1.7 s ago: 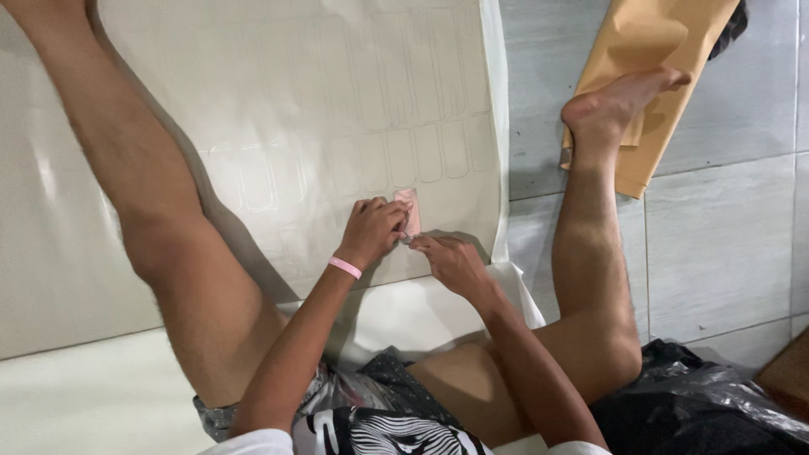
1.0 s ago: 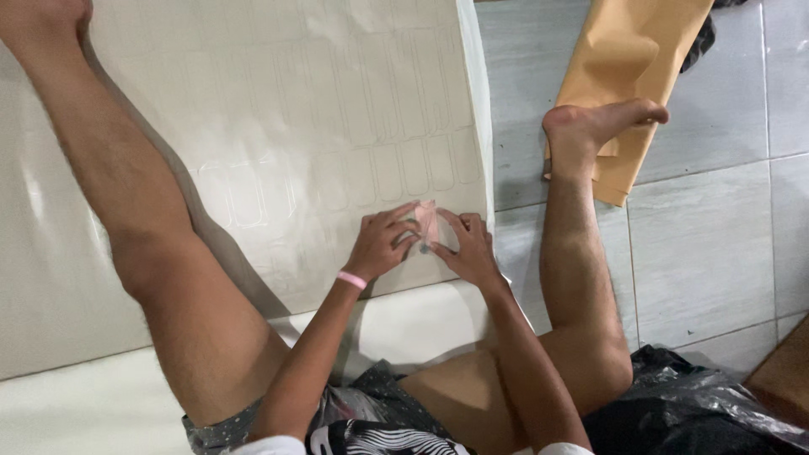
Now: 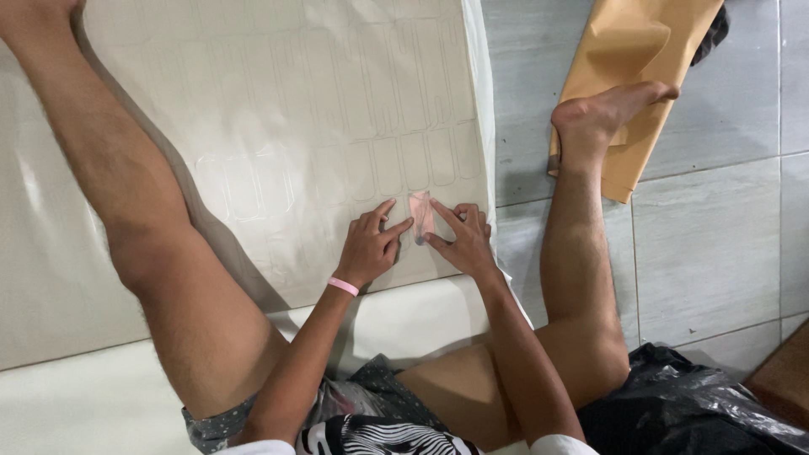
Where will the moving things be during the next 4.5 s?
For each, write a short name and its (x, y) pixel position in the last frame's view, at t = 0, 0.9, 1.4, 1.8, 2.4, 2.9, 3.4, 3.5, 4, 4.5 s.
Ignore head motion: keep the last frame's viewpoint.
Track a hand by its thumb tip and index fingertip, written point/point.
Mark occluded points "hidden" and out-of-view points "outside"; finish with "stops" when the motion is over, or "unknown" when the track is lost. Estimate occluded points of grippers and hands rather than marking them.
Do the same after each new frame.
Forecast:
small pink template: (421, 216) (423, 217) (423, 219) (425, 209) (425, 215) (428, 213) (442, 212) (457, 212) (448, 207) (447, 206)
thin metal scribing tool: hidden hidden hidden (438, 196) (438, 238) (435, 237) hidden hidden hidden hidden
left hand: (397, 240)/(411, 222) (426, 240)/(433, 221) (438, 241)/(435, 223) (429, 234)/(429, 221) (424, 236)/(420, 228) (426, 245)/(421, 228) (441, 243)/(434, 228) (451, 243)/(444, 228) (425, 227)/(437, 212) (429, 225)/(438, 211)
right hand: (426, 242)/(433, 205) (431, 245)/(420, 240) (437, 208)/(430, 200) (455, 203)/(445, 200) (453, 240)/(444, 241) (453, 235)/(442, 233) (484, 209)/(481, 209) (471, 223)/(474, 204) (453, 235)/(458, 196) (451, 235)/(456, 195)

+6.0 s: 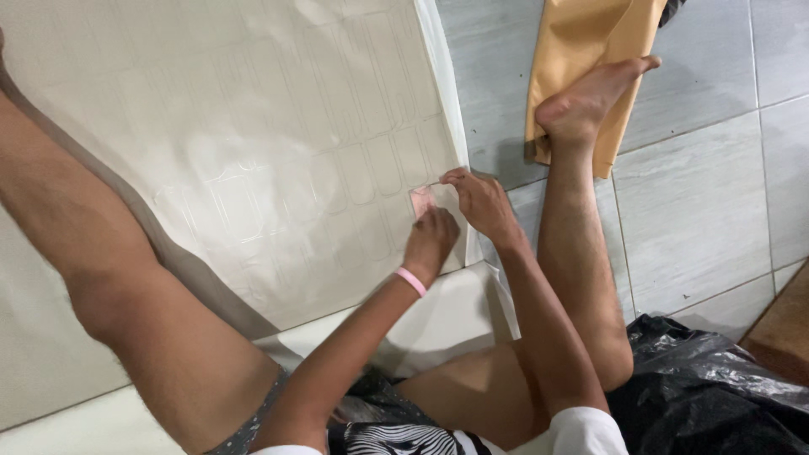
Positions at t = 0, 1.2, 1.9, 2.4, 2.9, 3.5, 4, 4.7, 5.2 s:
small pink template: (422, 206) (426, 204) (445, 201) (444, 199) (442, 198) (434, 197) (436, 200) (441, 194) (442, 194)
thin metal scribing tool: (437, 183) (442, 224) hidden hidden hidden hidden hidden (448, 223) (457, 217)
left hand: (440, 224)/(439, 214) (427, 231)/(417, 220) (445, 228)/(444, 213) (418, 219)/(433, 205) (423, 217)/(431, 203) (442, 224)/(450, 202) (443, 221)/(448, 209) (438, 211)/(439, 207) (441, 216)/(439, 211)
right hand: (458, 180)/(445, 181) (459, 226)/(448, 220) (454, 232)/(456, 195) (452, 228)/(456, 190) (450, 227)/(454, 190) (446, 232)/(439, 223) (444, 199)/(435, 178) (471, 239)/(458, 230) (478, 219)/(469, 215)

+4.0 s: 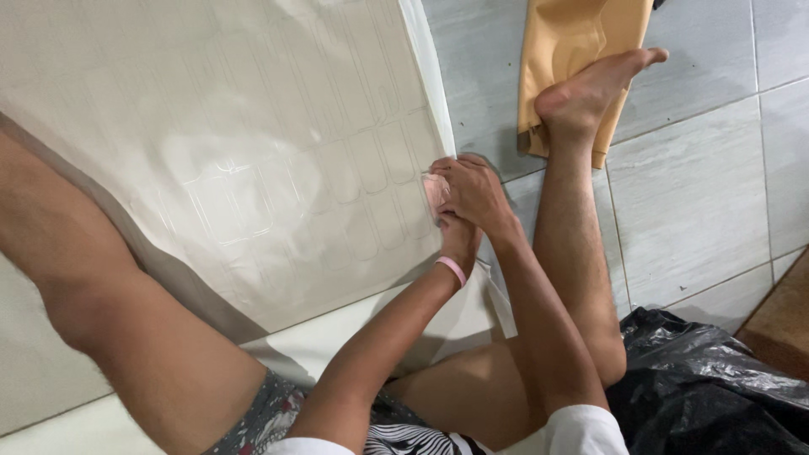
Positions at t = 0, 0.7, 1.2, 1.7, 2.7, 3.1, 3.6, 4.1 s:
small pink template: (436, 196) (442, 191) (445, 190) (445, 189) (235, 283) (136, 327) (5, 335) outside
left hand: (444, 218)/(448, 205) (439, 208)/(440, 204) (442, 213)/(439, 208) (444, 224)/(440, 205) outside outside outside outside
right hand: (444, 196)/(435, 174) (473, 236)/(460, 227) (480, 216)/(471, 211) (476, 214)/(462, 210) (364, 187)/(359, 176) (188, 302)/(164, 270) (32, 323)/(42, 287) (33, 317)/(42, 290)

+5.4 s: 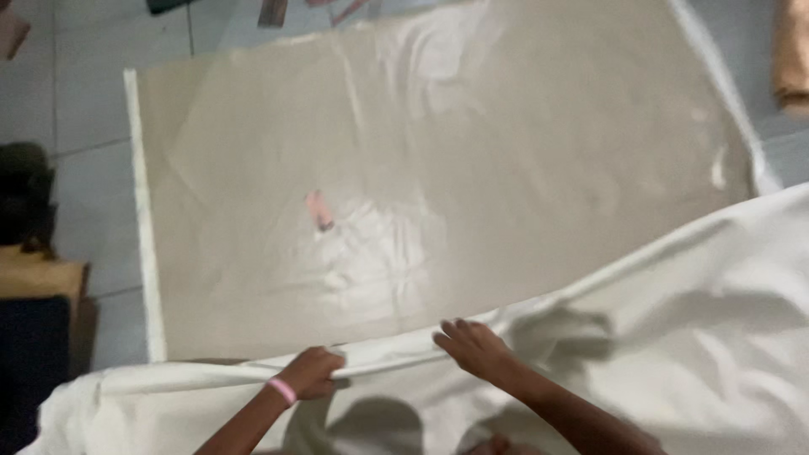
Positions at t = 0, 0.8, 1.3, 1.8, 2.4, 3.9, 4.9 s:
small pink template: (319, 211) (319, 211) (307, 205) (217, 302) (217, 302) (217, 302) (210, 297)
large beige and white vinyl sheet: (436, 297) (396, 262) (373, 246) (368, 251) (413, 270) (403, 226) (403, 226)
left hand: (330, 380)/(333, 373) (240, 396)/(210, 371) (245, 377)/(239, 355) (228, 379)/(220, 343) outside/(216, 440) (184, 322)/(173, 297) (210, 326)/(199, 298)
right hand: (451, 349)/(436, 333) (439, 296)/(436, 276) (307, 235)/(315, 210) (255, 290)/(252, 270) (469, 341)/(467, 321) (206, 313)/(217, 281) (215, 322)/(219, 298)

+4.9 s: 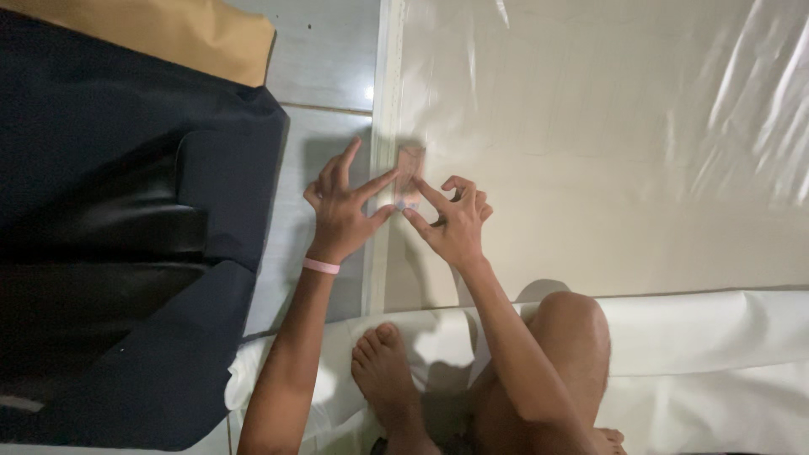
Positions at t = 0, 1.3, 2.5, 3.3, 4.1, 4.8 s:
small pink template: (408, 177) (401, 153) (412, 144) (415, 152) (417, 150) (434, 144)
thin metal scribing tool: hidden hidden (426, 122) (409, 194) (442, 181) (456, 178)
left hand: (393, 213)/(396, 174) (402, 192)/(415, 163) (402, 169)/(412, 142) (411, 184)/(411, 158) (418, 197)/(424, 158) (430, 192)/(433, 152)
right hand: (405, 215)/(417, 183) (427, 182)/(407, 173) (447, 127)/(433, 120) (437, 212)/(425, 205) (469, 192)/(456, 186) (493, 179)/(476, 177)

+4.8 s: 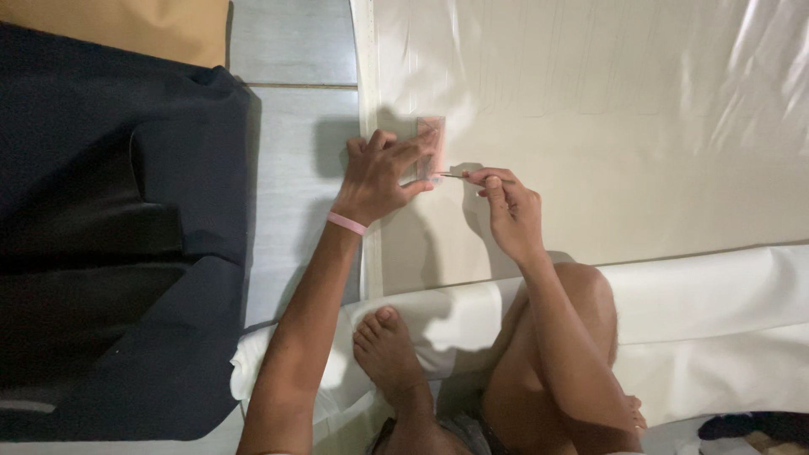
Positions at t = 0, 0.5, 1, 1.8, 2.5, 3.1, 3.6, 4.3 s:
small pink template: (430, 149) (427, 158) (432, 156) (434, 160) (434, 154) (460, 157) stops
thin metal scribing tool: (455, 176) (444, 154) (432, 130) (438, 195) (446, 184) hidden hidden hidden
left hand: (431, 192)/(430, 152) (430, 198)/(443, 166) (442, 175)/(437, 149) (440, 183)/(438, 163) (440, 175)/(436, 163) (423, 152)/(418, 147) (474, 182)/(471, 173) (486, 173)/(507, 151)
right hand: (492, 173)/(475, 173) (434, 184)/(422, 190) (457, 133)/(440, 122) (466, 208)/(454, 202) (477, 199)/(466, 190) (571, 219)/(573, 198) (525, 187)/(537, 154) (511, 194)/(529, 160)

